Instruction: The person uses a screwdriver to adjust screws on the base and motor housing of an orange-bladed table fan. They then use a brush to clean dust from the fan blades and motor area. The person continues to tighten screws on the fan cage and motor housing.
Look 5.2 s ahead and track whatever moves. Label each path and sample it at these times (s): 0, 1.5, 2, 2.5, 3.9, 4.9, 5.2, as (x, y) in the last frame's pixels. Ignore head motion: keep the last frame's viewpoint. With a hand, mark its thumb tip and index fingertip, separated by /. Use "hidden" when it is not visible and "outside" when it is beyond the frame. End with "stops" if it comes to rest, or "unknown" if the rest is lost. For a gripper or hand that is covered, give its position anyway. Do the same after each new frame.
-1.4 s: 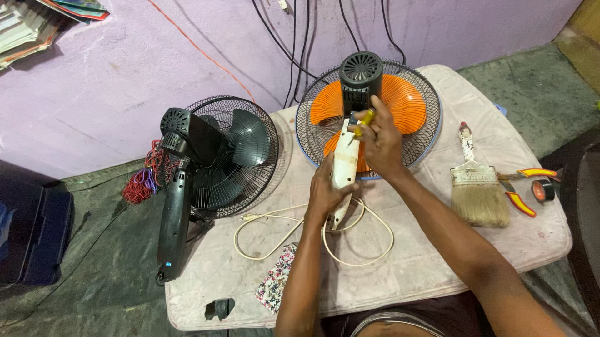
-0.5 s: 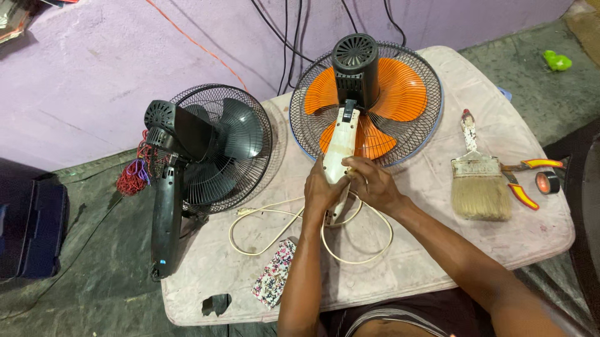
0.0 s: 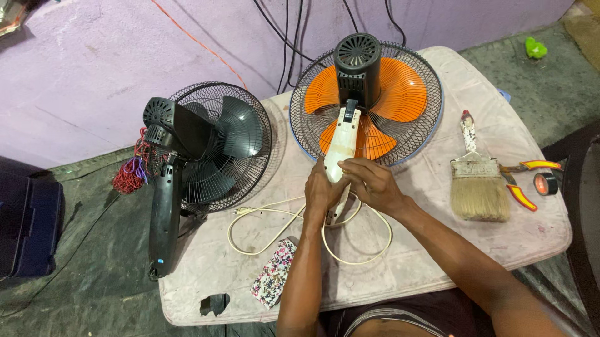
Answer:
yellow screwdriver: (347, 172) (346, 168) hidden hidden (334, 148) (328, 170) hidden
left hand: (349, 176)/(328, 156) (348, 175)/(331, 156) (347, 178)/(330, 158) (346, 177)/(330, 157) (328, 173)/(331, 164) (322, 175)/(331, 173) (322, 174)/(330, 172)
right hand: (346, 177)/(342, 162) (342, 173)/(336, 157) (343, 177)/(334, 162) (341, 176)/(335, 162) (325, 152)/(329, 126) (322, 171)/(308, 158) (321, 172)/(306, 161)

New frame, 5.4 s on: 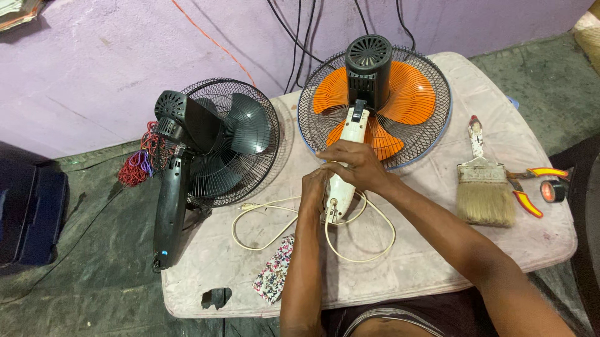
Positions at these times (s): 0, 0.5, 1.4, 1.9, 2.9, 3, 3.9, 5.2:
yellow screwdriver: hidden hidden (335, 159) (334, 158) hidden hidden hidden (382, 168)
left hand: (329, 169)/(336, 169) (328, 171)/(337, 169) (330, 170)/(337, 167) (329, 169)/(335, 166) (329, 168)/(336, 167) (329, 170)/(336, 168) (328, 168)/(334, 166) (334, 215)/(332, 198)
right hand: (326, 168)/(318, 155) (328, 166)/(319, 149) (330, 164)/(322, 144) (331, 164)/(322, 145) (323, 165)/(314, 146) (323, 166)/(316, 146) (330, 167)/(316, 151) (385, 162)/(399, 144)

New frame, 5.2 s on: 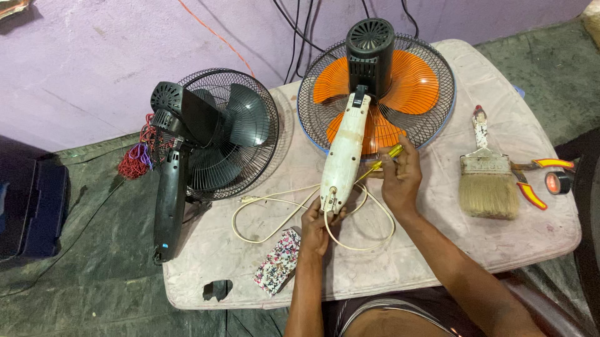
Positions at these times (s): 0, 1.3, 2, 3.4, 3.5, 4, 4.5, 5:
yellow screwdriver: (382, 161) (332, 189) (362, 90) (321, 172) (319, 171) hidden hidden hidden
left hand: (334, 209)/(332, 192) (317, 199)/(307, 173) (329, 196)/(313, 172) (323, 193)/(312, 172) (321, 192)/(310, 173) (322, 189)/(313, 172) (327, 199)/(311, 171) (326, 198)/(321, 177)
right hand: (385, 155)/(400, 136) (323, 203)/(312, 192) (360, 98)/(360, 85) (317, 175)/(313, 152) (316, 177)/(310, 156) (314, 183)/(309, 163) (318, 192)/(297, 170) (310, 184)/(298, 173)

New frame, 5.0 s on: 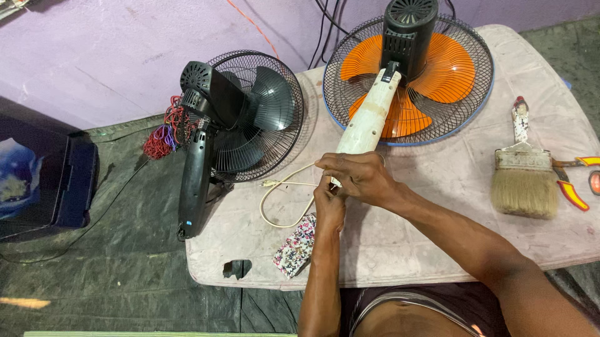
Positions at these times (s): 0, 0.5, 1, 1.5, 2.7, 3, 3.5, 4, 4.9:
yellow screwdriver: hidden hidden hidden (339, 154) (339, 175) (339, 173) (342, 170) (335, 172) (387, 160)
left hand: (346, 187)/(342, 165) (353, 188)/(338, 159) (353, 186)/(343, 160) (336, 184)/(339, 169) (330, 182)/(341, 183) (331, 182)/(340, 181) (332, 181)/(340, 183) (332, 179)/(342, 179) (354, 188)/(340, 168)
right hand: (332, 172)/(320, 160) (333, 171)/(325, 159) (336, 174)/(327, 164) (338, 156)/(336, 137) (326, 182)/(316, 167) (327, 182)/(317, 167) (331, 176)/(320, 158) (331, 180)/(315, 158) (378, 166)/(402, 134)

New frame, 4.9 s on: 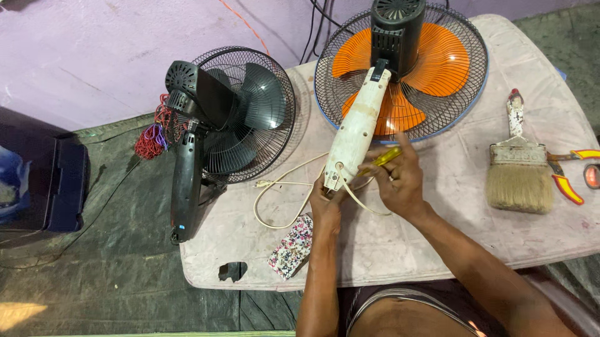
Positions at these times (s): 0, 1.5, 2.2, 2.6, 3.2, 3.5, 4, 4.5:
yellow screwdriver: (381, 160) hidden hidden hidden (338, 179) (340, 179) (343, 179) hidden
right hand: (371, 166)/(395, 134) (339, 185)/(329, 169) (342, 192)/(324, 180) (342, 193)/(325, 179) (337, 185)/(329, 167) (339, 186)/(330, 170) (343, 183)/(333, 164) (347, 191)/(332, 174)

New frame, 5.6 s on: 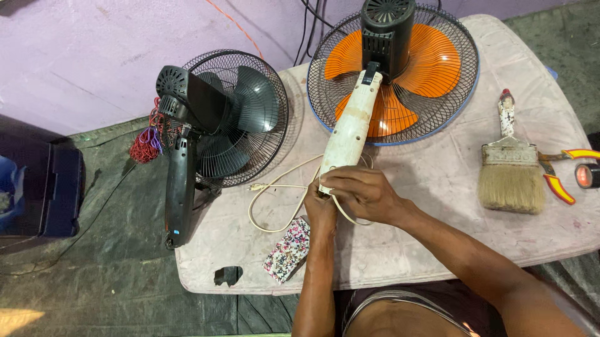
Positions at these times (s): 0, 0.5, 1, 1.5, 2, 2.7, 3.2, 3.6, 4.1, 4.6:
orange-bladed table fan: (382, 78) (381, 81) (380, 82) (379, 80) (377, 82) (373, 87) (381, 80) (381, 80) (381, 80) (372, 82)
yellow screwdriver: hidden hidden hidden (407, 160) (435, 191) (434, 208) stops
wide paintbrush: (510, 156) (510, 156) (510, 156) (510, 156) (510, 156) (503, 161) (501, 151) (462, 178) (451, 117) (386, 90)
left hand: (338, 185)/(330, 175) (339, 188)/(330, 178) (336, 191)/(329, 179) (328, 183)/(321, 175) (307, 174)/(302, 173) (310, 187)/(305, 183) (325, 197)/(309, 181) (406, 218)/(407, 205) (342, 179)/(324, 165) (340, 180)/(302, 153)
right hand: (340, 191)/(328, 183) (334, 195)/(333, 178) (334, 199)/(334, 179) (410, 150)/(413, 132) (424, 199)/(427, 185) (480, 136)/(509, 124) (496, 148)/(516, 139) (442, 212)/(431, 172) (416, 131)/(411, 113) (390, 108)/(379, 100)

